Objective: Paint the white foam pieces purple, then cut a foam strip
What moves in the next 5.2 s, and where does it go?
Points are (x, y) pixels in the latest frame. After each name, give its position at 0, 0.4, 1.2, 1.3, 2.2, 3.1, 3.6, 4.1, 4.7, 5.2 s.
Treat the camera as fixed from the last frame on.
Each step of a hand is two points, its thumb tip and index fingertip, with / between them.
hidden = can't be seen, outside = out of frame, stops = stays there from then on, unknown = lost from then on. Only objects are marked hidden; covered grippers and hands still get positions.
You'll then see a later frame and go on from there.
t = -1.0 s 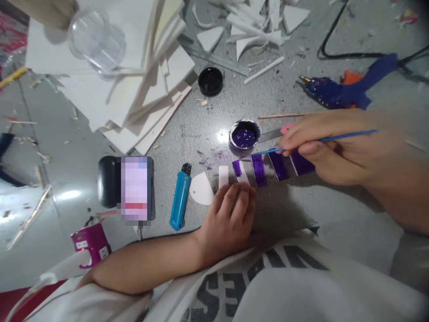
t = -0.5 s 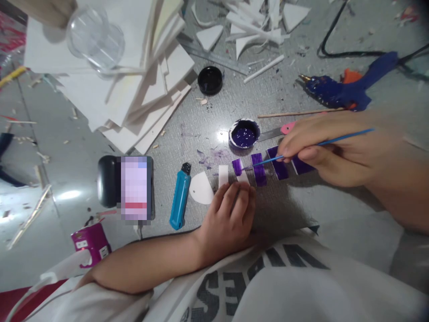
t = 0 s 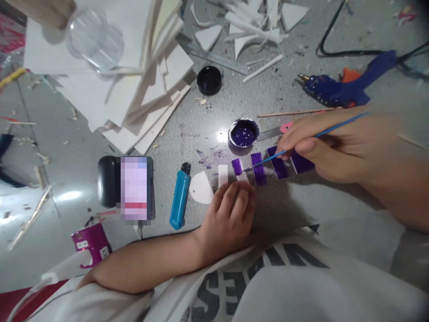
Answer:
blue paintbrush: (306, 141) (293, 138) (292, 141) (304, 128) (305, 134) (315, 129) (315, 124) (322, 159) (299, 159) (298, 158)
left hand: (275, 230)/(252, 189) (274, 231)/(251, 189) (274, 230)/(252, 189) (275, 231)/(252, 189) (273, 230)/(253, 191) (271, 230)/(250, 187) (266, 225)/(251, 193) (261, 220)/(254, 198) (260, 219)/(250, 199) (261, 220)/(250, 198)
right hand: (288, 143)/(278, 154) (276, 138)/(275, 149) (276, 138)/(276, 150) (282, 129)/(282, 145) (283, 133)/(281, 145) (292, 131)/(284, 135) (293, 124)/(286, 131) (302, 166)/(282, 167) (275, 164)/(277, 169) (276, 162)/(274, 169)

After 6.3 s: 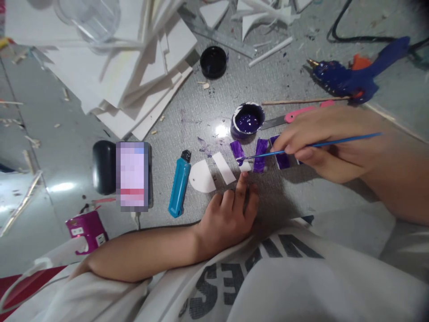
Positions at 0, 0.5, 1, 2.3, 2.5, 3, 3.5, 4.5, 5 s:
blue paintbrush: (311, 146) (303, 149) (310, 147) (312, 135) (319, 127) (313, 129) (314, 130) (310, 134) (305, 135)
right hand: (293, 155)/(279, 157) (289, 159)/(276, 157) (292, 154)/(281, 155) (287, 141)/(280, 147) (290, 133)/(282, 139) (287, 135)/(280, 142) (288, 135)/(280, 143) (282, 144)/(276, 148) (281, 144)/(276, 148)

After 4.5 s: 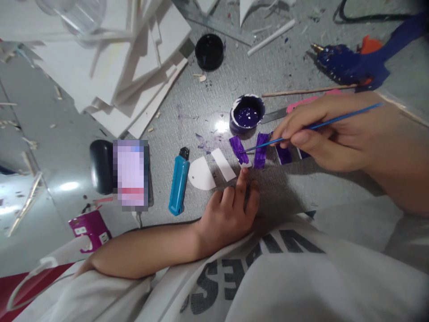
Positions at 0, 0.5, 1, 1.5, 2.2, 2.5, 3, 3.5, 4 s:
right hand: (284, 138)/(277, 143) (283, 138)/(277, 143) (285, 134)/(277, 141) (288, 133)/(279, 142) (288, 136)/(284, 143) (289, 138)/(285, 146) (292, 137)/(286, 144) (290, 137)/(286, 144) (288, 142)/(285, 149)

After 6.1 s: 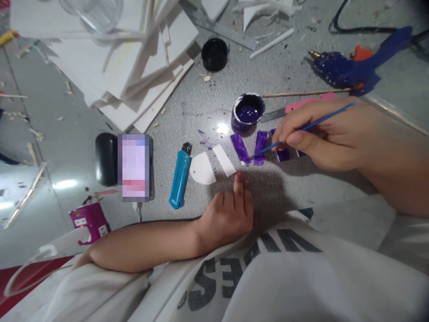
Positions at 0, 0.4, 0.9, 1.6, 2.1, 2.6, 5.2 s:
blue paintbrush: (302, 130) (302, 136) (306, 132) (307, 134) (342, 116) outside (356, 82)
rectangular foam strip: (241, 149) (241, 151) (242, 155) (242, 158) (259, 149) stops
rectangular foam strip: (225, 160) (225, 160) (225, 160) (225, 160) (225, 160) (225, 160) (242, 157)
left hand: (257, 207)/(244, 185) (260, 207)/(244, 185) (254, 204)/(244, 184) (262, 209)/(244, 184) (261, 208)/(252, 183) (260, 207)/(251, 182) (251, 202)/(256, 183)
right hand: (283, 138)/(278, 144) (281, 142)/(280, 149) (285, 140)/(279, 148) (285, 144)/(283, 150) (310, 124)/(301, 133) (319, 135)/(347, 105) (383, 78)/(312, 89)

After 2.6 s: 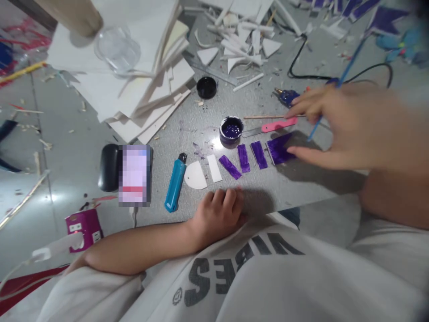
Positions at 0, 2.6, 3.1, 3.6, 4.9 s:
blue paintbrush: (339, 85) (289, 116) (263, 146) (261, 148) (261, 142)
rectangular foam strip: (214, 168) (228, 165) stops
left hand: (247, 211)/(238, 189) (239, 207)/(243, 190) (236, 202)/(242, 189) stops
right hand: (284, 148)/(301, 127) (301, 114)/(268, 117) (254, 149)/(248, 154) (251, 150)/(249, 154) (256, 144)/(246, 153)

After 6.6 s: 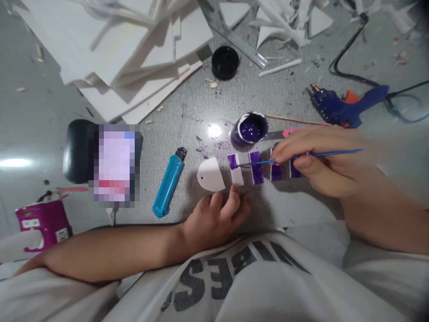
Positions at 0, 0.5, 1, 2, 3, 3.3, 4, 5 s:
blue paintbrush: (300, 157) (301, 148) (314, 142) (307, 158) (294, 163) (299, 168) (294, 168) (295, 157)
right hand: (288, 159)/(275, 170) (286, 153)/(276, 158) (300, 145)/(283, 148) (294, 160)/(277, 167) (278, 162)/(273, 174) (276, 172)/(274, 179) (273, 170)/(272, 179) (279, 161)/(272, 167)

